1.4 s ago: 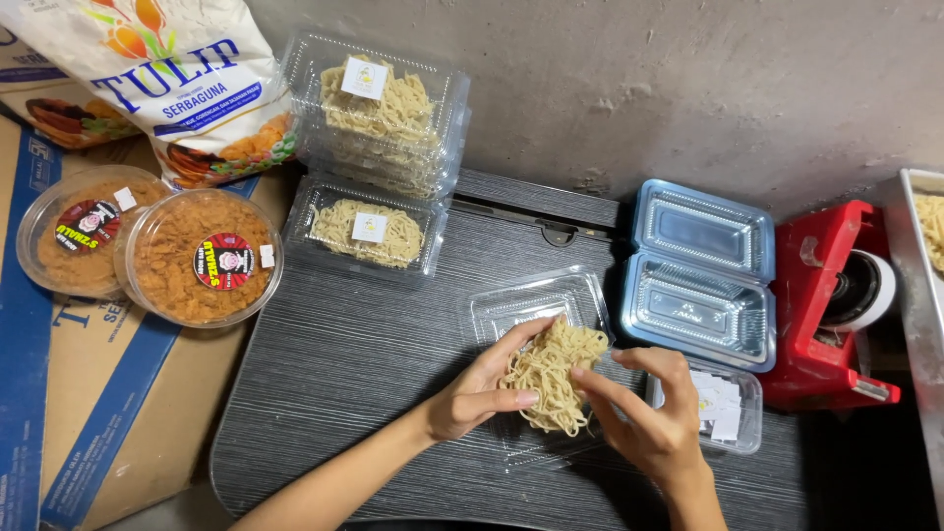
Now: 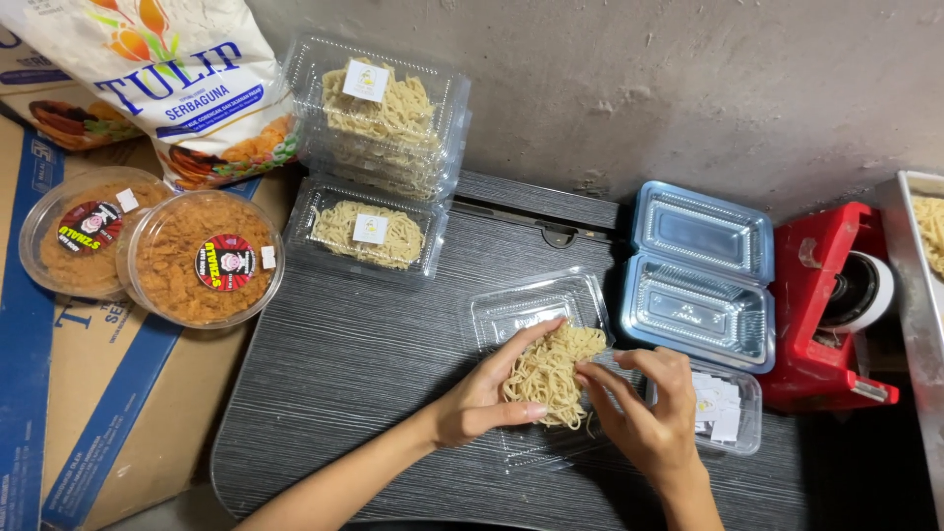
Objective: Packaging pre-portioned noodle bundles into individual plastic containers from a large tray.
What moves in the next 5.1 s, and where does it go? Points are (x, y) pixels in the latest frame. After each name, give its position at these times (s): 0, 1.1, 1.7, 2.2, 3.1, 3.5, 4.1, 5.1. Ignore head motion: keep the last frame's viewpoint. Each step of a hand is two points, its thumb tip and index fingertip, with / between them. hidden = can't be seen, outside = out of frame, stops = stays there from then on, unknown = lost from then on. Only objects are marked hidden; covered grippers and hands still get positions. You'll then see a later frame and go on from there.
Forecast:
yellow noodle bundle: (553, 375) (559, 392) (554, 377) (559, 361) (545, 341) (541, 337) (537, 338) (551, 352)
left hand: (539, 411)/(560, 319) (546, 417)/(576, 336) (531, 410)/(553, 333) (536, 403)/(543, 313) (513, 362)/(520, 286) (511, 364)/(511, 285) (507, 364)/(508, 284) (512, 372)/(531, 299)
right hand: (583, 371)/(586, 362) (592, 376)/(603, 370) (576, 391)/(582, 356) (568, 393)/(580, 339) (603, 429)/(589, 410) (579, 445)/(575, 430) (554, 455)/(542, 434) (601, 358)/(605, 326)

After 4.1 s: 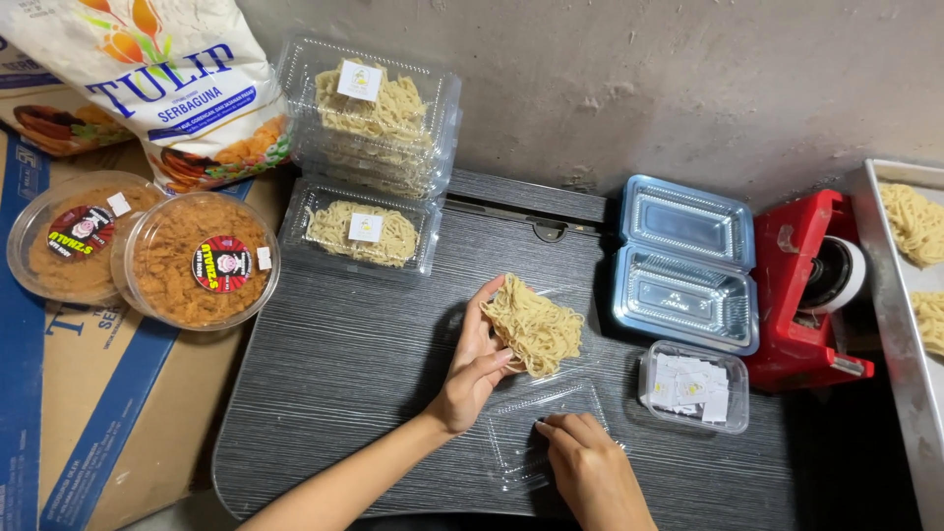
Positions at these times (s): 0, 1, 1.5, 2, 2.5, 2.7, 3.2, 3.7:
yellow noodle bundle: (533, 326) (546, 339) (563, 399) (589, 417) (569, 408) (545, 403) (540, 386) (526, 392)
clear plastic clamshell container: (537, 383) (537, 383) (537, 383) (543, 380) (519, 380) (518, 349) (531, 353) (551, 360)
left hand: (505, 352)/(503, 276) (511, 359)/(525, 290) (523, 360)/(569, 313) (479, 340)/(497, 325) (470, 405)/(467, 396) (491, 419)/(480, 403) (502, 426)/(489, 451) (552, 478)/(556, 465)
right hand: (551, 443)/(538, 423) (595, 341)/(598, 310) (624, 362)/(555, 354) (629, 406)/(594, 381) (590, 401)/(558, 374) (557, 397)/(533, 366) (538, 363)/(522, 359) (514, 365)/(521, 379)

